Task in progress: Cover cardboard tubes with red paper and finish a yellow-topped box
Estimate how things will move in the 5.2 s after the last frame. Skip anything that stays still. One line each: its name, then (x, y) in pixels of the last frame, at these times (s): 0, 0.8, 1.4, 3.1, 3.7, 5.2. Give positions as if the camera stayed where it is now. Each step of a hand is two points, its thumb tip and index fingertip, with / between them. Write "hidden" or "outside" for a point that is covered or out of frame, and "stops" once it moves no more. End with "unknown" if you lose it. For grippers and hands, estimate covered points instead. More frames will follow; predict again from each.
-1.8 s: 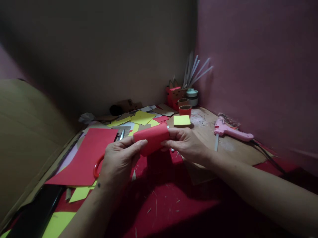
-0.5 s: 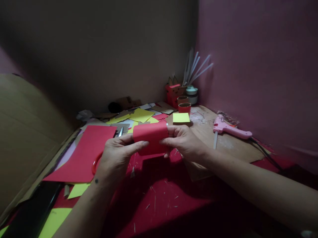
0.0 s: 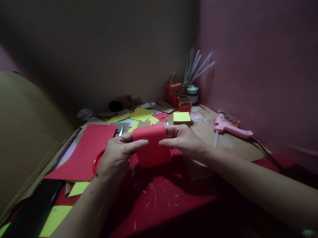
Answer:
cardboard tube wrapped in red paper: (150, 139) (153, 140) (152, 144) (152, 145) (158, 140) (154, 143)
left hand: (152, 141)/(150, 130) (156, 142)/(154, 137) (155, 141)/(154, 136) unknown
right hand: (159, 145)/(151, 135) (161, 141)/(157, 132) (162, 146)/(154, 138) (159, 147)/(153, 134) (165, 136)/(161, 130) (162, 144)/(155, 135)

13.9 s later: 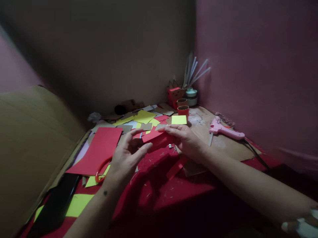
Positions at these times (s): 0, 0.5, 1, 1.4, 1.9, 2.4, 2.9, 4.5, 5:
pink hot glue gun: (223, 129) (223, 129) (223, 129) (216, 128) (220, 124) (203, 135) (169, 154) hidden hidden
left hand: (153, 142)/(145, 131) (157, 138)/(156, 134) (157, 141)/(154, 135) (152, 142)/(150, 134) (153, 142)/(148, 132) (155, 142)/(149, 132) (156, 145)/(150, 132) stops
right hand: (165, 130)/(160, 130) (164, 129)/(161, 132) (163, 127)/(160, 130) (212, 130)/(212, 119) (225, 131)/(223, 126) unknown

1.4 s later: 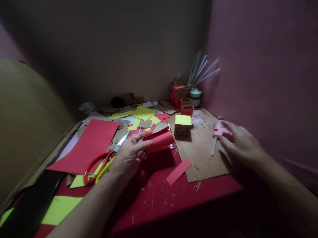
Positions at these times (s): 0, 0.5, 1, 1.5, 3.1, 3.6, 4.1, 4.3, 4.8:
pink hot glue gun: (223, 132) (225, 129) (210, 138) (179, 158) hidden hidden (188, 156) (191, 156) (197, 155)
left hand: (155, 142)/(152, 132) (156, 142)/(149, 129) (158, 142)/(150, 130) stops
right hand: (217, 134)/(217, 122) (228, 136)/(227, 130) unknown

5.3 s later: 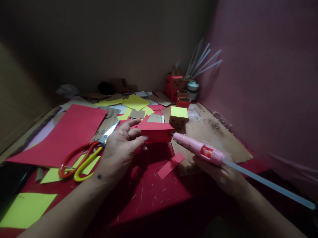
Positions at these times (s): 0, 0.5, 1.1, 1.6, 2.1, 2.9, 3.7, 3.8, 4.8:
pink hot glue gun: (199, 149) (201, 150) (218, 133) (225, 134) stops
left hand: (152, 135)/(143, 120) (153, 135)/(143, 121) (151, 135)/(142, 118) (154, 137)/(147, 118) (157, 139)/(153, 128) (160, 137)/(151, 133) (160, 138)/(149, 119) stops
right hand: (195, 157)/(185, 138) (197, 158)/(182, 138) (218, 138)/(215, 126) (188, 141)/(185, 121) (171, 142)/(170, 132) (171, 145)/(173, 143) (155, 142)/(152, 136) (157, 143)/(152, 137) (163, 140)/(157, 138)

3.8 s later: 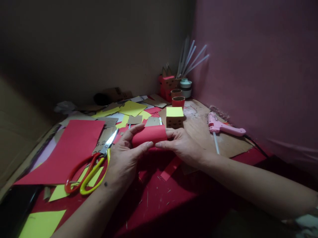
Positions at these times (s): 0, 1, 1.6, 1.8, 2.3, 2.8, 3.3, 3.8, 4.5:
cardboard tube wrapped in red paper: (149, 137) (150, 136) (155, 136) (154, 137) (153, 134) (153, 133) (155, 132) (154, 135) (142, 131)
left hand: (155, 140)/(144, 124) (156, 141)/(144, 125) (151, 139)/(148, 123) (150, 136)/(147, 122) (153, 139)/(140, 121) (151, 138)/(140, 119) (149, 138)/(145, 141) (154, 141)/(153, 137) (146, 136)/(144, 132)
right hand: (153, 146)/(149, 141) (160, 143)/(154, 141) (162, 142)/(156, 135) (162, 144)/(155, 137) (164, 145)/(156, 136) (162, 141)/(155, 135) (163, 136)/(157, 132) (163, 138)/(156, 135) (170, 131)/(165, 128)

